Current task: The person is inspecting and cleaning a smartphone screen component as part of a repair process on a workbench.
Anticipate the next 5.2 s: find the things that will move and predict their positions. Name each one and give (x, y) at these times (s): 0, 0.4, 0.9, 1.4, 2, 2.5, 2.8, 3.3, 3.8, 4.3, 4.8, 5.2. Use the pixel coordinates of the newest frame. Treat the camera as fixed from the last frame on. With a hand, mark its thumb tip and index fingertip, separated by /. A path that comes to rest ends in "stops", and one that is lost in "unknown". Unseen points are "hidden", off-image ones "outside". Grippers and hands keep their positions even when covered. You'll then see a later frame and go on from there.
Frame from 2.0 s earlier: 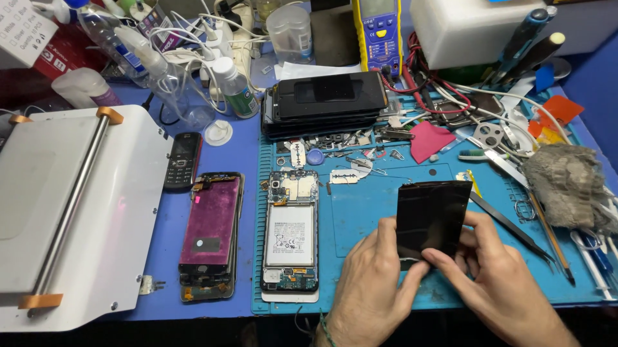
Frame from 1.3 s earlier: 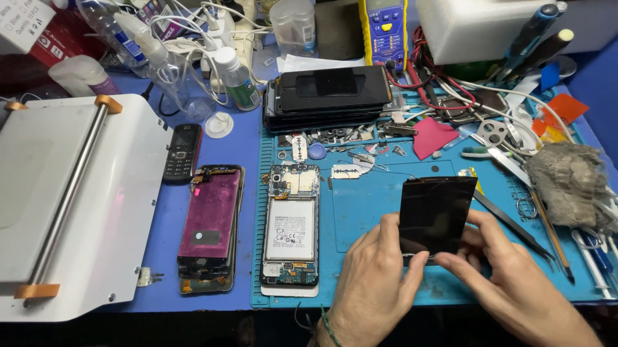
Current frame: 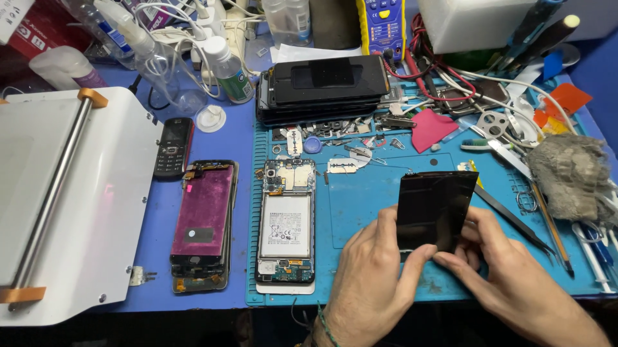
left hand: (425, 250)/(407, 213) (419, 255)/(400, 207) (407, 243)/(395, 205) (418, 264)/(398, 207) (417, 257)/(392, 209) (416, 249)/(395, 208) (416, 256)/(392, 210) (408, 253)/(396, 213) (405, 262)/(397, 213) (400, 257)/(392, 211) (400, 252)/(395, 206) (398, 259)/(390, 208)
right hand: (442, 266)/(445, 218) (443, 253)/(447, 215) (442, 272)/(441, 222) (437, 265)/(448, 227) (441, 267)/(441, 228) (441, 277)/(443, 231) (438, 273)/(441, 232) (443, 279)/(445, 238) (428, 265)/(445, 224) (432, 286)/(434, 219) (427, 271)/(444, 227) (424, 270)/(436, 224)

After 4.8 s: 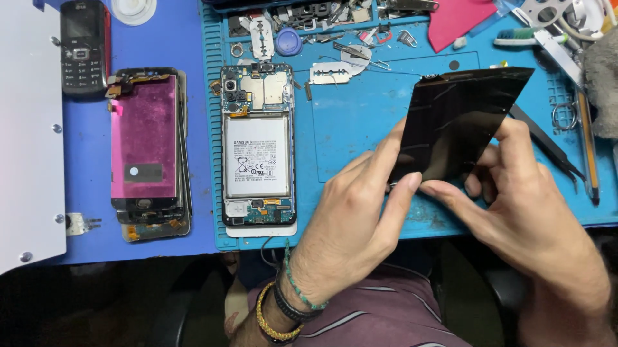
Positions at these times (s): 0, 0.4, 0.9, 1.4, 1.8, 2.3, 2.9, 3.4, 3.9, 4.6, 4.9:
black smartphone screen panel: (456, 125) (452, 124) (454, 126) (454, 127) (454, 129) (454, 129) (455, 131) (462, 122) (475, 127) (466, 126) (464, 124)
left hand: (411, 184)/(410, 119) (405, 189)/(401, 121) (409, 185)/(405, 129) (398, 194)/(406, 134) (406, 191)/(411, 136) (390, 200)/(403, 135) (408, 206)/(412, 138) (396, 183)/(403, 144) (401, 189)/(413, 153) (406, 187)/(411, 156) (400, 195)/(413, 152)
right hand: (435, 196)/(468, 142) (432, 196)/(457, 139) (426, 196)/(474, 139) (419, 185)/(471, 135) (427, 200)/(472, 140) (410, 195)/(472, 139) (418, 201)/(469, 142) (445, 195)/(494, 125) (441, 185)/(509, 107) (430, 196)/(499, 111) (437, 194)/(496, 107)

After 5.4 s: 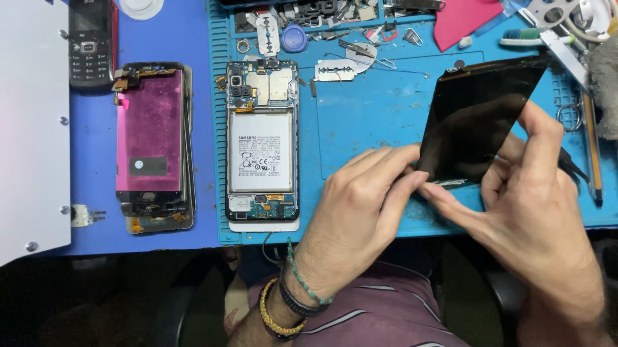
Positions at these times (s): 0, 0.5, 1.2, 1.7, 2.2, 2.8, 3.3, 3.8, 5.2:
left hand: (418, 181)/(422, 157) (410, 196)/(424, 152) (410, 192)/(421, 155) (422, 185)/(427, 153) (413, 184)/(421, 147) stops
right hand: (434, 191)/(510, 101) (440, 185)/(504, 102) (449, 186)/(496, 110) (429, 192)/(511, 100) (439, 215)/(497, 100) (459, 199)/(494, 110) (457, 195)/(492, 114) (446, 197)/(494, 107) (459, 192)/(490, 122)

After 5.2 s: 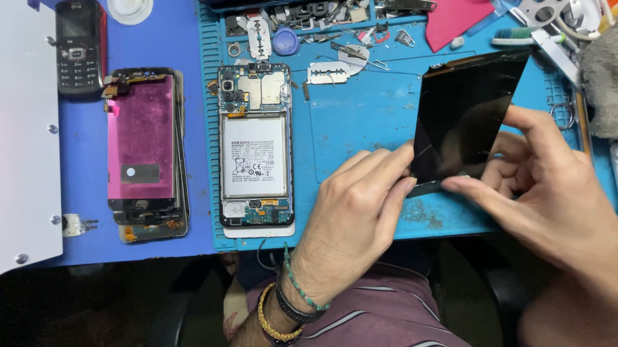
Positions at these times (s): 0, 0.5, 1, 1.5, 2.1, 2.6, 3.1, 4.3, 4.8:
black smartphone screen panel: (464, 119) (466, 120) (465, 120) (383, 78) (395, 82) (405, 84) (411, 82) (465, 115) (471, 116)
left hand: (407, 184)/(417, 152) (408, 185)/(418, 153) (407, 186)/(417, 154) (384, 167)/(368, 129) (390, 170)/(378, 135) (393, 171)/(381, 133) (393, 171)/(383, 134) (401, 181)/(415, 145) (408, 183)/(413, 150)
right hand: (455, 191)/(484, 121) (498, 174)/(479, 126) (481, 181)/(488, 145) (512, 128)/(513, 110) (486, 112)/(508, 82) (484, 112)/(484, 92) (488, 105)/(489, 85) (467, 165)/(488, 143) (471, 171)/(487, 142)

